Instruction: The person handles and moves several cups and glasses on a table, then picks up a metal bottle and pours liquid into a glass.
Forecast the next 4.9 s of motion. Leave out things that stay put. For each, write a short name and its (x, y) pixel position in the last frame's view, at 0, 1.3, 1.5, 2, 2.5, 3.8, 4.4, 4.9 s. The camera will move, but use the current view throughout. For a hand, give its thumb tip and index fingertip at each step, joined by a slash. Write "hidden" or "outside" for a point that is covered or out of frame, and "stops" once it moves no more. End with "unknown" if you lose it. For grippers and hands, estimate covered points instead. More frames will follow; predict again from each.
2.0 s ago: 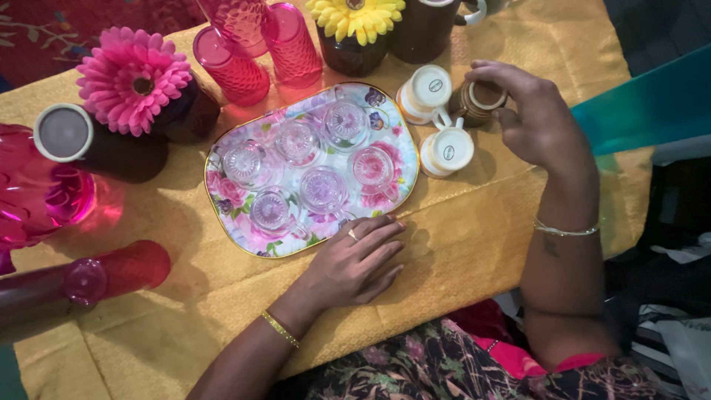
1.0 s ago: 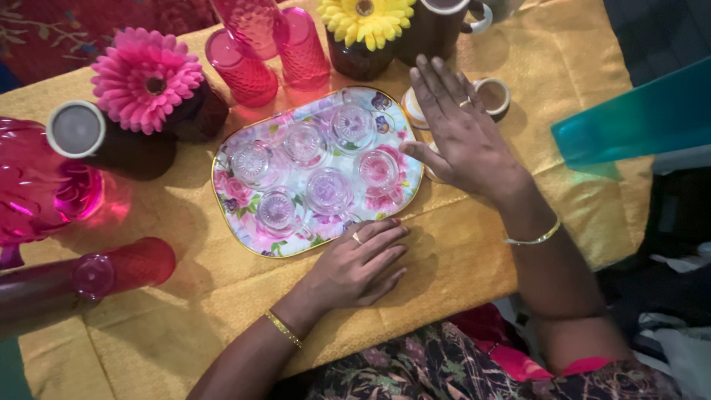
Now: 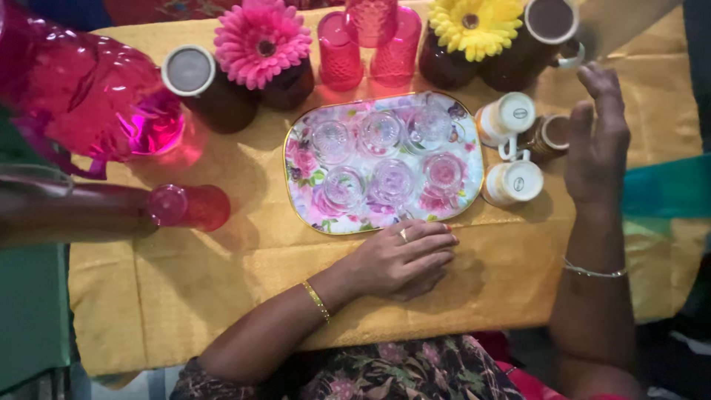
floral tray with glass cups: (383, 163) (383, 163) (372, 168) (372, 171) (380, 174) stops
left hand: (441, 269)/(449, 252) (258, 132)/(256, 142) (264, 141)/(260, 148) (275, 147)/(275, 157) (285, 130)/(277, 152) (282, 128)/(276, 146) (281, 128)/(276, 147) (289, 129)/(283, 147)
right hand: (578, 101)/(578, 71) (477, 177)/(481, 166) (450, 212)/(455, 196) (456, 217)/(456, 206) (516, 123)/(516, 91) (507, 208)/(521, 162) (557, 133)/(589, 100) (529, 132)/(555, 94)

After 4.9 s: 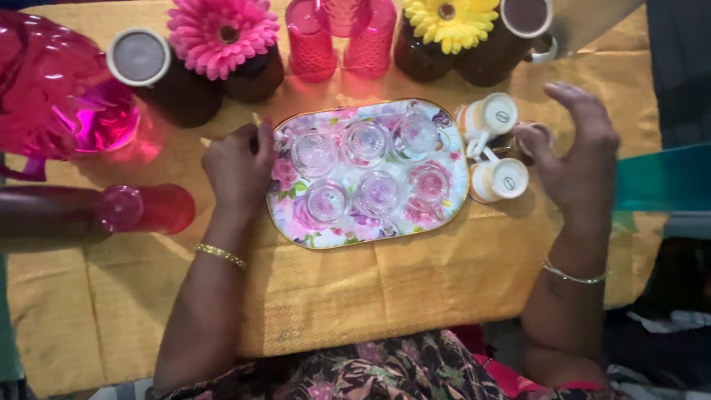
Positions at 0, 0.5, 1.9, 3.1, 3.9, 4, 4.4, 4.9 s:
left hand: (268, 120)/(261, 139) (283, 129)/(279, 120) (283, 132)/(280, 128) (284, 131)/(280, 129) (281, 129)/(276, 126) (279, 127)/(272, 126) (254, 119)/(249, 114) (250, 121)/(233, 102)
right hand: (517, 130)/(544, 92) (460, 151)/(468, 112) (484, 202)/(509, 157) (524, 159)/(542, 124) (536, 130)/(562, 100) (535, 121)/(562, 92) (451, 77)/(478, 2) (374, 36)/outside

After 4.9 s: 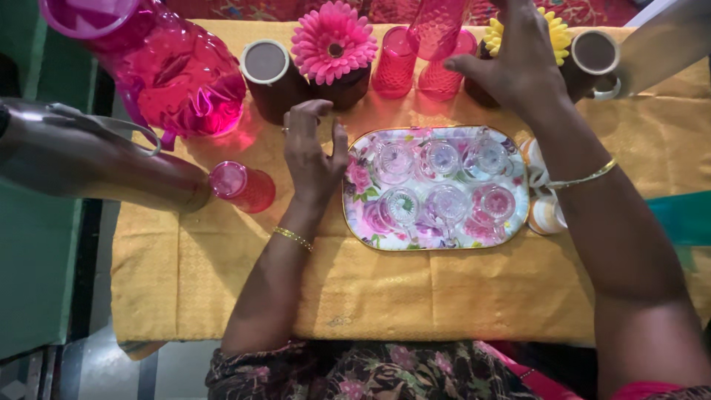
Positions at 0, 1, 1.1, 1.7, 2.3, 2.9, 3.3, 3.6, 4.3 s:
dark vase with pink flower: (336, 58) (324, 61) (324, 64) (329, 78) (340, 76) stops
dark vase with yellow flower: (522, 51) (522, 51) (522, 51) (522, 51) (509, 57) (498, 62) (505, 69) (507, 74) (511, 67)
left hand: (335, 124)/(327, 106) (307, 121)/(278, 83) (307, 120)/(277, 83) (307, 121)/(282, 84) (316, 123)/(298, 88) (320, 125)/(309, 93) (320, 122)/(312, 97) (327, 109)/(316, 89) (331, 109)/(320, 94)
right hand: (452, 64)/outside (345, 71)/(341, 65) (344, 74)/(341, 68) (344, 92)/(334, 87) unknown

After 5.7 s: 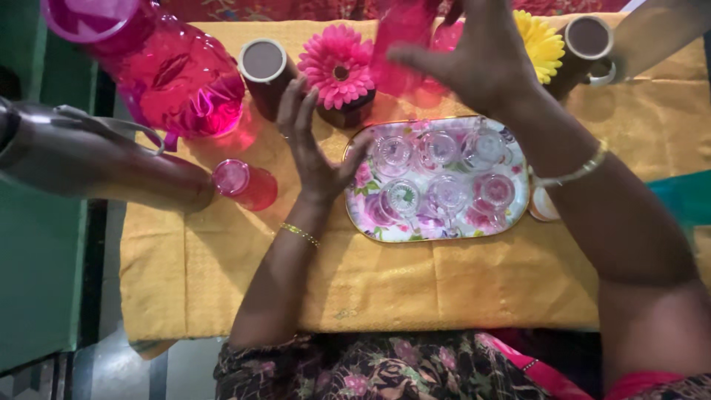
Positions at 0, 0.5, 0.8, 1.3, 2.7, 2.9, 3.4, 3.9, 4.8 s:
pink textured tumbler: (402, 42) (325, 133) (326, 135) (324, 132) (322, 130) (323, 131) (341, 128) (379, 95) (442, 38)
pink textured tumbler: (442, 47) (442, 47) (433, 70) (441, 87) (441, 88) (441, 86) (445, 86) stops
left hand: (371, 135)/(310, 94) (365, 144)/(292, 108) (363, 145)/(291, 109) (363, 145)/(288, 106) (362, 141)/(288, 104) (362, 141)/(289, 104) (372, 140)/(309, 96) (359, 136)/(288, 105) (337, 121)/(272, 97)
right hand: (389, 80)/(401, 17) (394, 75)/outside (445, 61)/(432, 18) (440, 78)/(427, 32) (453, 89)/(448, 47) (453, 85)/(442, 47) (363, 128)/(352, 59) unknown

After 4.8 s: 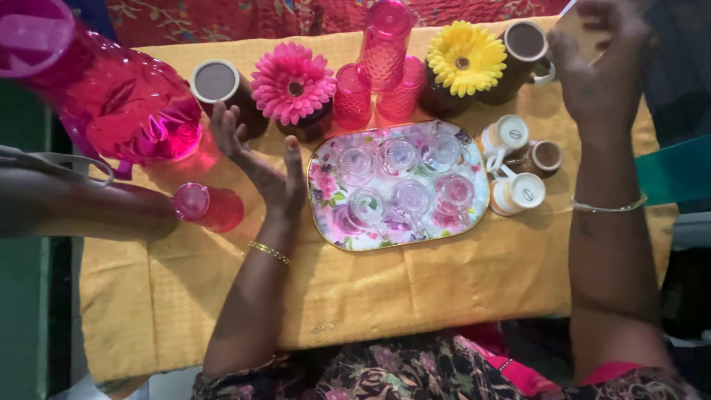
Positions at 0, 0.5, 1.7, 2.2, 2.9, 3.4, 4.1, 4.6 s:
tall dark brown mug: (227, 97) (225, 100) (221, 101) (223, 102) (232, 96) (233, 101) (229, 109) (233, 113)
left hand: (293, 137)/(225, 119) (267, 124)/(196, 116) (263, 124)/(197, 113) (264, 125)/(200, 114) (267, 119)/(201, 101) (269, 120)/(199, 103) (270, 126)/(197, 111) (275, 132)/(212, 116)
right hand: (550, 47)/(579, 19) (517, 87)/(548, 60) (509, 96)/(525, 96) (509, 96)/(525, 99) (572, 98)/(563, 102) (591, 117)/(581, 118) (597, 117)/(588, 117) (601, 116)/(593, 115)

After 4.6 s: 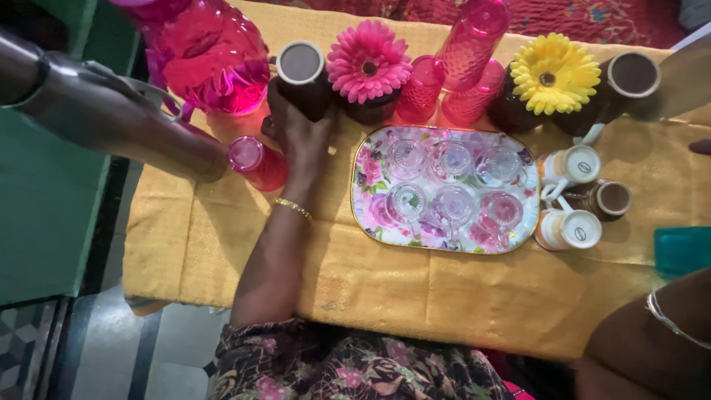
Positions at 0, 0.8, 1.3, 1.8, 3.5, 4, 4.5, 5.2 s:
pink textured tumbler: (258, 162) (258, 162) (258, 162) (258, 162) (258, 162) (256, 162) (254, 161) (244, 147)
left hand: (337, 105)/(282, 78) (329, 114)/(271, 77) (329, 111)/(268, 78) (327, 113)/(272, 80) (331, 115)/(267, 81) (278, 118)/(255, 99) (280, 162)/(233, 136) (276, 147)/(235, 128)
right hand: (696, 158)/(686, 154) (613, 111)/(665, 64) (608, 108)/(644, 92) (607, 110)/(649, 94) (628, 128)/(666, 99) unknown

